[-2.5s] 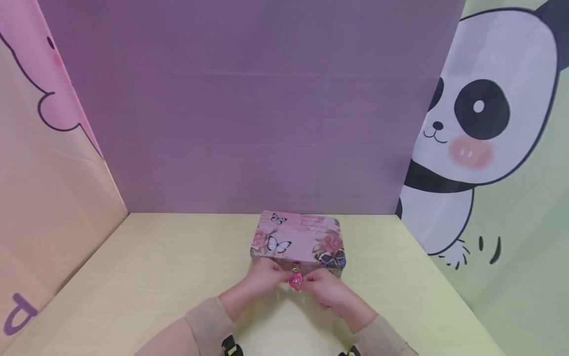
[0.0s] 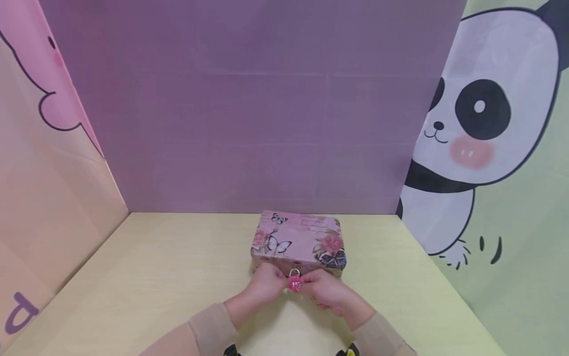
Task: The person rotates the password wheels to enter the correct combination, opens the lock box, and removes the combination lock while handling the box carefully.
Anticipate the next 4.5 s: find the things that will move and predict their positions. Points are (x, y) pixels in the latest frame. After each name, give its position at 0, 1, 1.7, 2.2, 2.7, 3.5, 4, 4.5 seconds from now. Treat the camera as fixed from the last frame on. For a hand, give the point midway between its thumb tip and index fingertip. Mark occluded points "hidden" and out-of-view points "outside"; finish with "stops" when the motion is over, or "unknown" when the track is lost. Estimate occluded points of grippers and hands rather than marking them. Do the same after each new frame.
right hand: (295, 288) (296, 288) (299, 282) (298, 276) (298, 276) (300, 279) (303, 281) (308, 280)

